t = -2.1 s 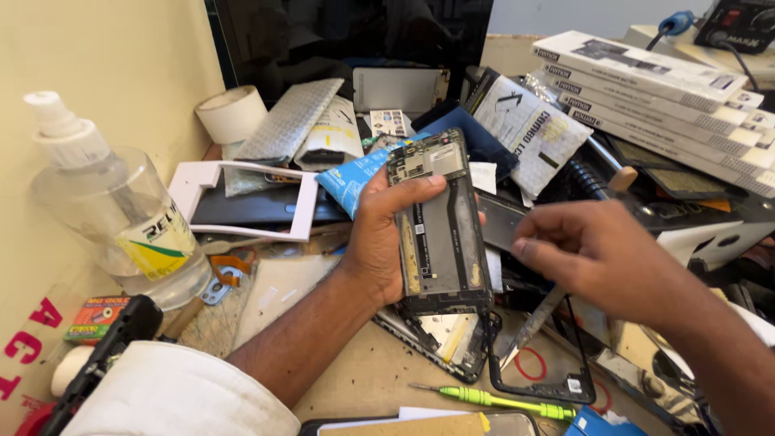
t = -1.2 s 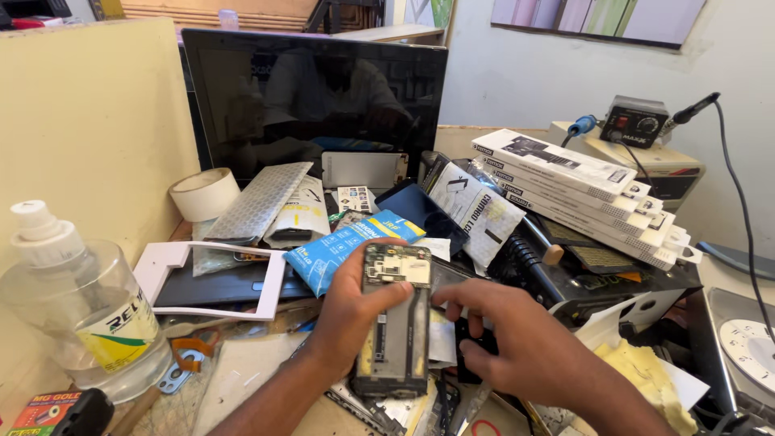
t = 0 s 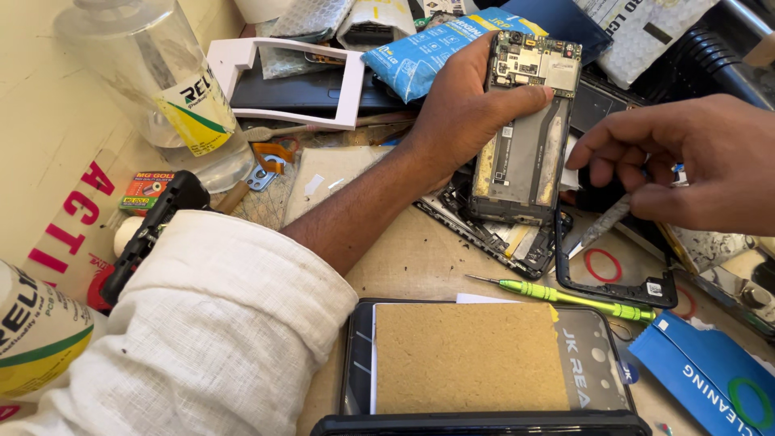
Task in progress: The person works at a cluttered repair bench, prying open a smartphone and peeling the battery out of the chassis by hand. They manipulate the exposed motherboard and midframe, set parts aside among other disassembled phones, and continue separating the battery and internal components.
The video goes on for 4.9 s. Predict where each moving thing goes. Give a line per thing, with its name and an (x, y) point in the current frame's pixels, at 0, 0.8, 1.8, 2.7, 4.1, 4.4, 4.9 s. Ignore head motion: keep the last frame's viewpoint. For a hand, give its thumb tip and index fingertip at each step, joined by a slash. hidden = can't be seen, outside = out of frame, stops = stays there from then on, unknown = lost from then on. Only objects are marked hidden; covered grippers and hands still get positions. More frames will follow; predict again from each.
opened smartphone chassis with exposed motherboard: (524, 130) (510, 143) (509, 146) (504, 147) (508, 147) (510, 143) (519, 133)
white Oppo battery with yellow edges: (706, 246) (706, 246) (706, 246) (680, 226) (657, 227) (657, 227) (692, 161)
left hand: (546, 94)/(539, 68) (538, 102)/(534, 72) (536, 108)/(532, 77) (532, 109)/(530, 79) (535, 112)/(533, 84) (536, 107)/(532, 79) (542, 98)/(541, 60)
right hand: (630, 195)/(591, 168) (617, 181)/(591, 156) (636, 208)/(635, 211) (714, 141)/(709, 157) (698, 120)/(662, 114) (677, 188)/(672, 119) (644, 202)/(656, 100)

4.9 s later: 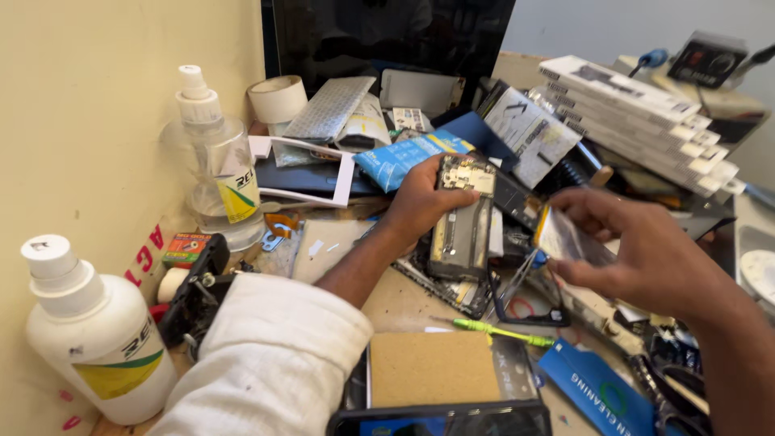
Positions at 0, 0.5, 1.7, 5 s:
opened smartphone chassis with exposed motherboard: (461, 218) (458, 222) (438, 103) hidden
white Oppo battery with yellow edges: (572, 245) (524, 235) (539, 200) outside
left hand: (476, 195)/(474, 168) (469, 197)/(461, 155) (437, 84)/(417, 23) outside/(273, 408)
right hand: (548, 272)/(550, 201) (496, 212)/(498, 201) (506, 200)/(512, 150) (695, 340)/(752, 279)

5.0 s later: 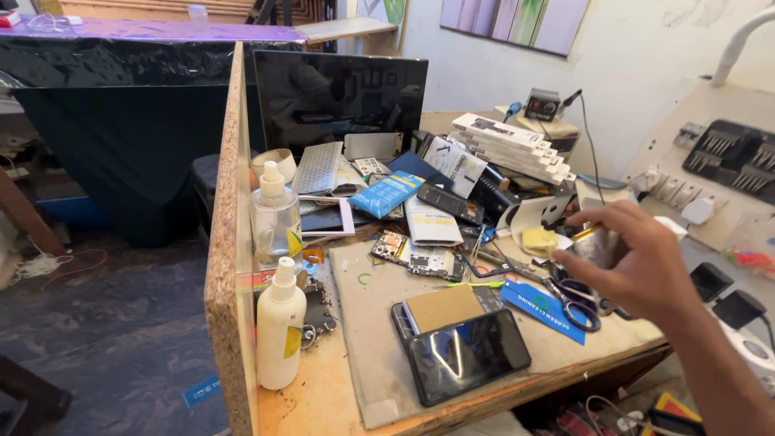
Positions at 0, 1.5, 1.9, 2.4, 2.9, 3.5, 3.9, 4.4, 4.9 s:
opened smartphone chassis with exposed motherboard: hidden (383, 231) (391, 232) (389, 235) (386, 238) (390, 238) (388, 244) stops
white Oppo battery with yellow edges: (595, 246) (437, 241) (439, 247) (439, 250) (436, 254) (437, 253) (435, 257) (442, 264) (433, 264)
left hand: (329, 401)/(334, 380) (385, 210)/(386, 204) (395, 213)/(393, 205) (400, 223)/(384, 196) (398, 226)/(373, 189) (399, 226)/(375, 192) (396, 229)/(375, 196) (399, 234)/(381, 198) (397, 234)/(373, 190)
right hand: (559, 260)/(574, 224) (416, 222)/(414, 215) (415, 234)/(416, 229) (414, 240)/(417, 228) (411, 247)/(412, 229) (412, 247)/(409, 225) (419, 257)/(414, 223) (421, 244)/(416, 242) (425, 274)/(426, 234)

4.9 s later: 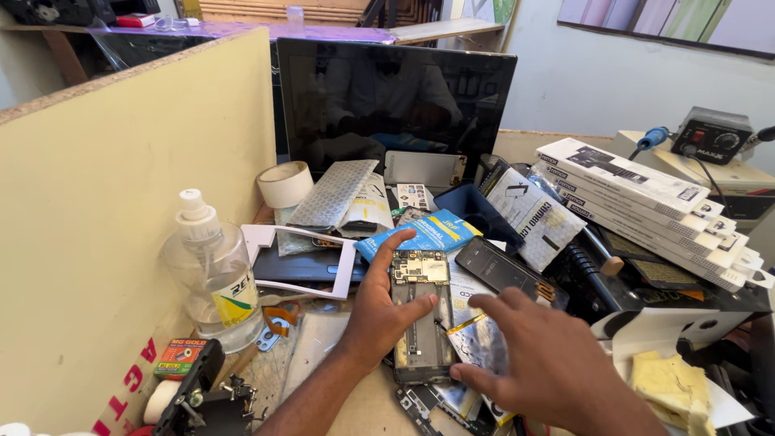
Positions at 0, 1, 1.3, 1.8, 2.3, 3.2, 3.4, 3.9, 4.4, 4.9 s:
opened smartphone chassis with exposed motherboard: (423, 317) (432, 306) (435, 312) (437, 322) (436, 326) (439, 327) (439, 327) (437, 330) (433, 333) (432, 333)
white Oppo battery with yellow edges: (482, 354) (500, 301) (495, 299) (482, 299) (478, 301) (479, 300) (479, 299) (476, 298) (468, 306) (464, 305)
left hand: (435, 300)/(415, 232) (444, 298)/(427, 229) (450, 286)/(454, 268) (459, 311)/(460, 306) (459, 309)/(455, 312) (463, 331)/(465, 312) (463, 330)/(466, 312) (459, 329)/(456, 317) stops
right hand: (465, 369)/(482, 304) (512, 278)/(505, 294) (504, 268)/(490, 270) (494, 282)/(484, 276) (476, 318)/(483, 303) (479, 311)/(481, 298) (479, 311)/(481, 298) (480, 335)/(474, 309) (466, 345)/(457, 308) (460, 340)/(459, 308)

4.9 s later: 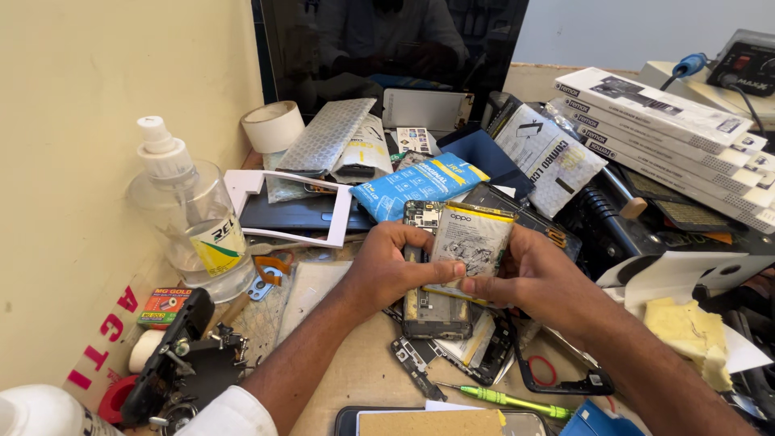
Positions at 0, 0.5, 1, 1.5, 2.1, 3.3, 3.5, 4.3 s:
opened smartphone chassis with exposed motherboard: (434, 281) (434, 278) (431, 273) (435, 271) (433, 270) (423, 288) (436, 287) (450, 280)
white Oppo battery with yellow edges: (467, 252) (471, 254) (471, 251) (504, 228) (501, 239) (456, 280) (448, 267) (458, 249)
left hand: (457, 273)/(458, 265) (448, 262)/(451, 263) (443, 250)/(446, 267) (442, 239)/(451, 261) (439, 226)/(456, 240) (448, 229)/(457, 222) (445, 222)/(458, 217) (449, 221)/(467, 193)
right hand: (463, 287)/(463, 256) (480, 284)/(470, 261) (492, 256)/(470, 244) (538, 201)/(475, 205) (508, 221)/(490, 209) (470, 248)/(459, 253) (477, 245)/(468, 249) (493, 231)/(492, 220)

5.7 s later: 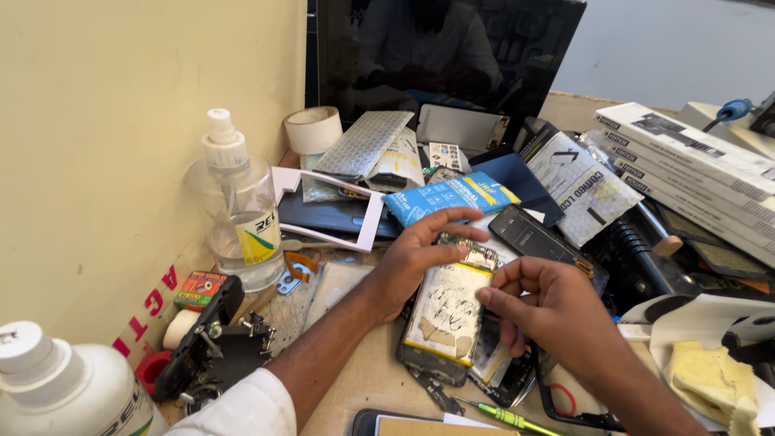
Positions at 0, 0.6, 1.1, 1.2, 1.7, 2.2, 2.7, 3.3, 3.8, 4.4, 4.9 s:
opened smartphone chassis with exposed motherboard: (447, 311) (443, 308) (452, 304) (451, 305) (451, 304) (450, 301) (462, 297) (454, 281) (461, 284) stops
white Oppo battery with yellow edges: (448, 310) (443, 308) (453, 308) (452, 306) (453, 308) (451, 304) (462, 295) (478, 293) (518, 305) (526, 330) (522, 332)
left hand: (462, 252)/(480, 217) (454, 264)/(484, 220) (456, 260)/(480, 218) (454, 260)/(478, 218) (457, 261)/(479, 220) (455, 246)/(478, 225) (455, 232)/(466, 214) (465, 247)/(468, 209) (477, 254)/(487, 232) (465, 263)/(481, 237) (467, 261)/(480, 237)
right hand: (479, 293)/(487, 296) (471, 298)/(483, 248) (479, 303)/(488, 263) (477, 306)/(491, 268) (464, 325)/(493, 269) (455, 380)/(497, 258) (458, 357)/(509, 258) (517, 278)/(520, 265) (540, 262)/(523, 251) (519, 272)/(512, 266) (509, 279)/(505, 270)

